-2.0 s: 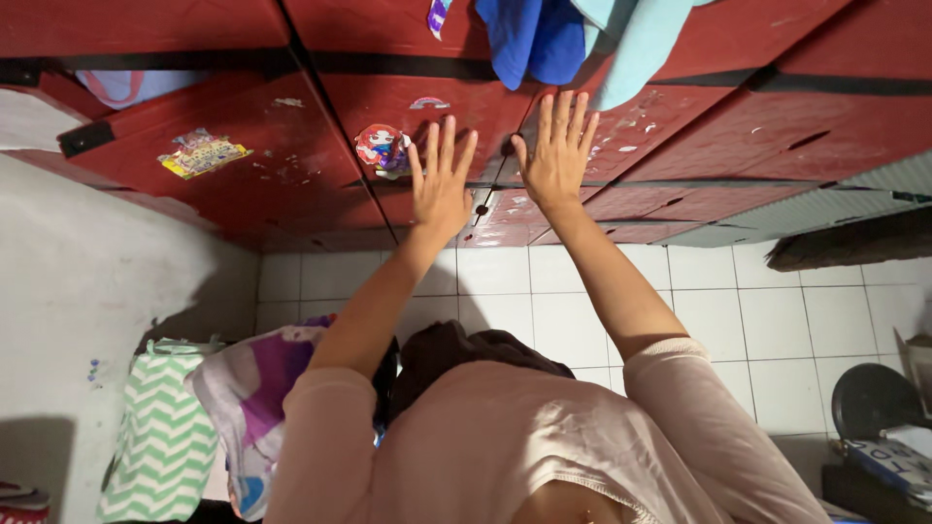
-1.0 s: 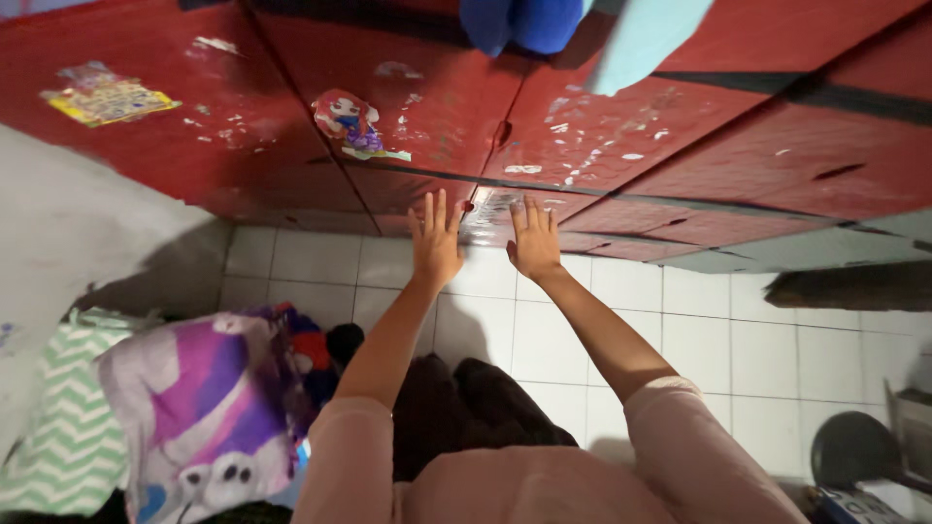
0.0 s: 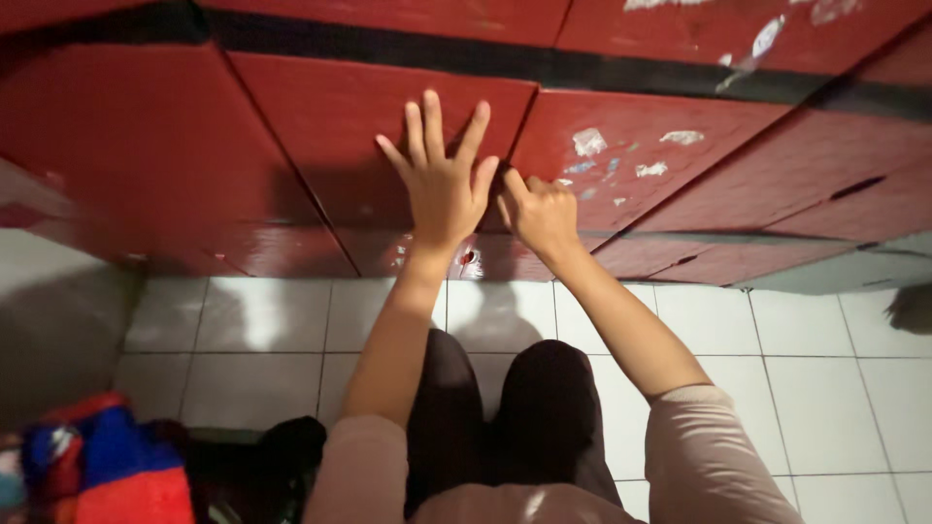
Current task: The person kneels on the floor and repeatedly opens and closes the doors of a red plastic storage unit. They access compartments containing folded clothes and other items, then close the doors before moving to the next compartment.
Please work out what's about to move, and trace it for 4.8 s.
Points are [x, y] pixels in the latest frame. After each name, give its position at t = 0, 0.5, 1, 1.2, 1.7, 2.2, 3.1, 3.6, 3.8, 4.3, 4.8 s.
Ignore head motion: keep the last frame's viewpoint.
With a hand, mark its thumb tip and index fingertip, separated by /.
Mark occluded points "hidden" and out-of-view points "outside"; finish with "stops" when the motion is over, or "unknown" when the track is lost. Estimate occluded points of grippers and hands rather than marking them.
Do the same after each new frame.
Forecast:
red door with white sticker scraps: [623, 163] [703, 187] [792, 208] [805, 196] [790, 189] [787, 194] [784, 205] [652, 162] [643, 135] [626, 135] [427, 305]
red textured door with small gray mark: [386, 146] [386, 146] [386, 146] [413, 121] [322, 176] [313, 182] [418, 122] [418, 114] [410, 108] [396, 133] [373, 243]
left hand: [494, 161]/[483, 113] [512, 128]/[485, 72] [521, 115]/[491, 66] [525, 126]/[491, 80] [359, 281]/[300, 254] [342, 284]/[295, 257] [527, 147]/[502, 96] [522, 147]/[499, 93] [509, 152]/[492, 96] [500, 163]/[479, 113] [468, 239]/[436, 198]
right hand: [501, 198]/[511, 184] [622, 306]/[633, 297] [764, 283]/[778, 279] [778, 273]/[789, 271] [783, 271]/[796, 267] [790, 273]/[801, 269] [762, 293]/[794, 289] [541, 192]/[608, 175] [521, 135]/[560, 101] [495, 144]/[540, 109] [461, 238]/[473, 201]

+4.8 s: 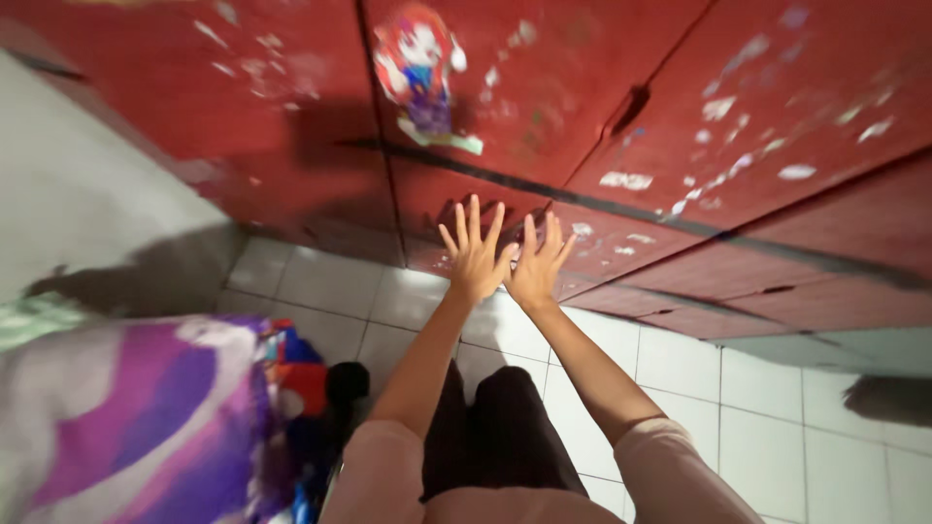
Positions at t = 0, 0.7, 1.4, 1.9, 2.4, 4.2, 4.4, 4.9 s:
left hand: [517, 246]/[500, 203] [271, 184]/[225, 151] outside unknown
right hand: [509, 246]/[530, 215] [398, 193]/[391, 174] outside outside outside outside outside outside

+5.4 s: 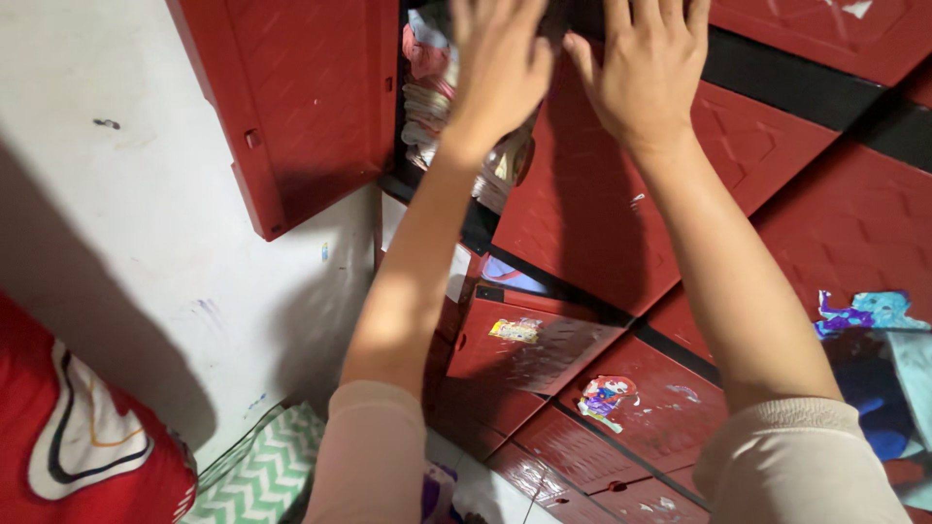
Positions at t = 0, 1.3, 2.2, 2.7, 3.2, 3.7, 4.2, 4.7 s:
plain red cabinet door: [303, 95] [435, 121] [452, 145] [453, 149] [454, 137] [428, 122] [447, 135] [496, 182]
red textured door with small white scuff: [626, 196] [662, 166] [801, 329] [808, 332] [706, 260] [667, 176] [623, 211] [623, 211]
red door with yellow sticker: [527, 342] [527, 342] [527, 342] [527, 342] [527, 342] [527, 342] [527, 342] [552, 353]
left hand: [543, 39]/outside [492, 184]/[439, 132] [508, 179]/[479, 133] [501, 179]/[474, 134] [498, 176]/[478, 133] [483, 196]/[465, 157] [482, 207]/[470, 164] [494, 220]/[459, 163]
right hand: [577, 48]/outside [544, 140]/[555, 78] [814, 403]/[899, 389] [862, 440]/[931, 419] [609, 338]/[672, 308] [511, 122]/[542, 78] [517, 189]/[529, 154] [535, 351]/[536, 340]

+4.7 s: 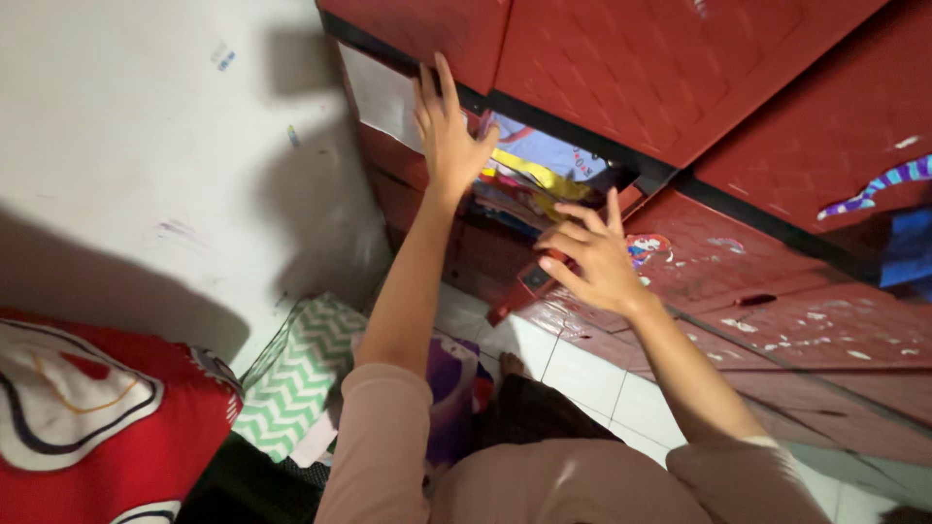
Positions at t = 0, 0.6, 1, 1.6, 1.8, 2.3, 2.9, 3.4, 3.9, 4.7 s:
red door with yellow sticker: [561, 262] [607, 273] [600, 271] [601, 274] [603, 274] [607, 273] [607, 266] [559, 186] [557, 175] [573, 192]
red door with white paper sheet: [386, 109] [382, 120] [344, 134] [333, 160] [331, 160] [378, 146] [429, 126] [420, 120] [409, 136] [409, 136]
left hand: [491, 122]/[436, 57] [465, 126]/[419, 62] [349, 187]/[304, 149] [342, 194]/[283, 176] [329, 189]/[302, 181] [411, 188]/[379, 179] [491, 176]/[472, 147] [471, 176]/[466, 148] [465, 187]/[445, 161] [509, 227]/[502, 230]
right hand: [543, 262]/[545, 250] [601, 277]/[600, 258] [602, 270]/[599, 253] [609, 268]/[606, 255] [611, 269]/[609, 256] [611, 269]/[609, 255] [600, 251]/[599, 249] [530, 169]/[537, 124] [541, 178]/[551, 129] [535, 208]/[542, 170]

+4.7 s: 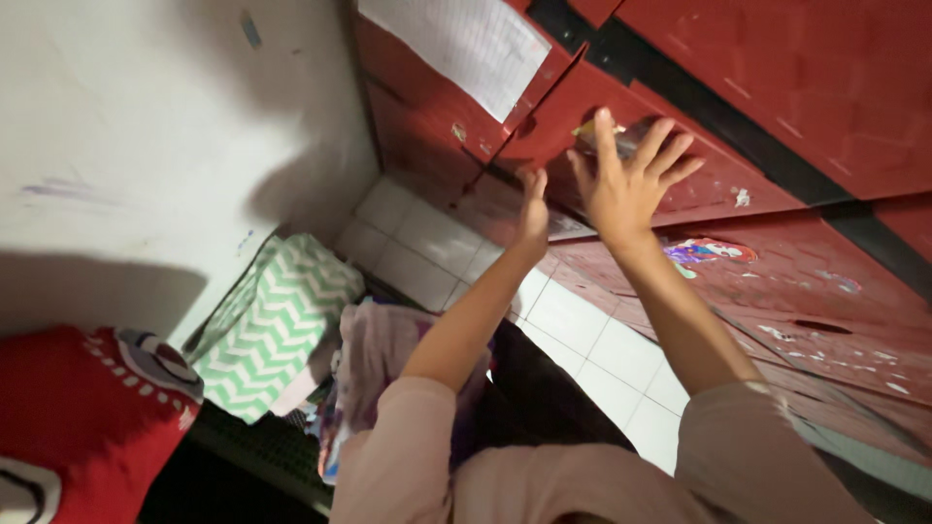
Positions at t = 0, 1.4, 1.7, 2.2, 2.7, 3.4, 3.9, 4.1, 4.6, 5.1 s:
red textured cabinet door: [517, 207] [545, 237] [572, 275] [583, 296] [583, 293] [586, 297] [579, 302] stops
dark red cabinet door: [422, 143] [422, 143] [422, 143] [435, 156] [430, 156] [354, 184] [361, 186] stops
left hand: [540, 174]/[526, 171] [477, 199]/[468, 173] [487, 192]/[498, 165] [484, 181]/[490, 159] [459, 192]/[469, 159] [432, 222]/[416, 210] [597, 205]/[534, 163] [585, 211]/[532, 160] [554, 236]/[523, 179] [515, 236]/[488, 194]
right hand: [582, 163]/[605, 121] [517, 287]/[513, 254] [568, 333]/[568, 316] [592, 342]/[590, 326] [595, 338]/[591, 321] [596, 336]/[594, 317] [589, 342]/[589, 325] stops

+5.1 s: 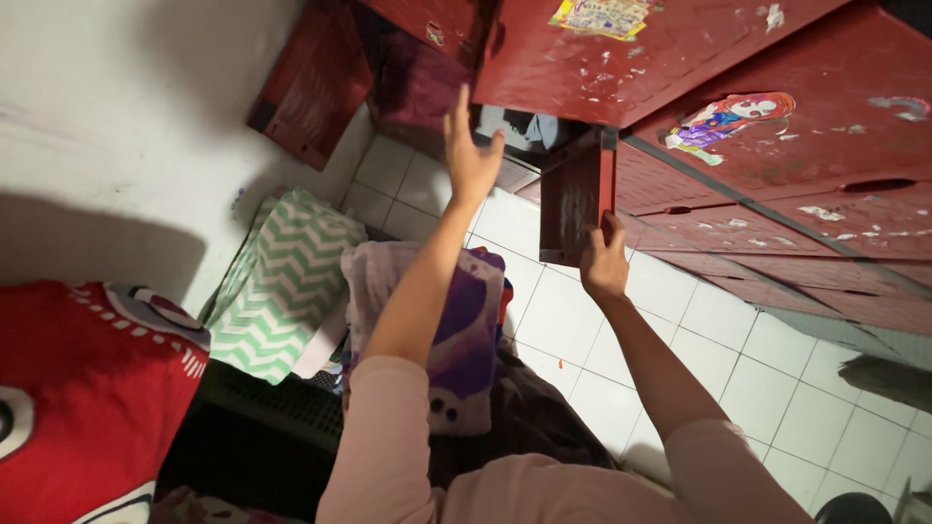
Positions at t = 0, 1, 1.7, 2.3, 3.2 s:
red textured cabinet door: [578, 199] [580, 207] [579, 208] [574, 168] [538, 147]
dark red cabinet door: [313, 84] [383, 76] [414, 78] [452, 107] [452, 107]
left hand: [500, 134]/[462, 85] [429, 113]/[404, 126] [429, 89]/[456, 91] [475, 137]/[509, 129] [654, 235]/[642, 226]
right hand: [593, 250]/[588, 226] [592, 258]/[588, 238] [578, 253]/[611, 226] [541, 223]/[553, 197] [695, 301]/[721, 282]

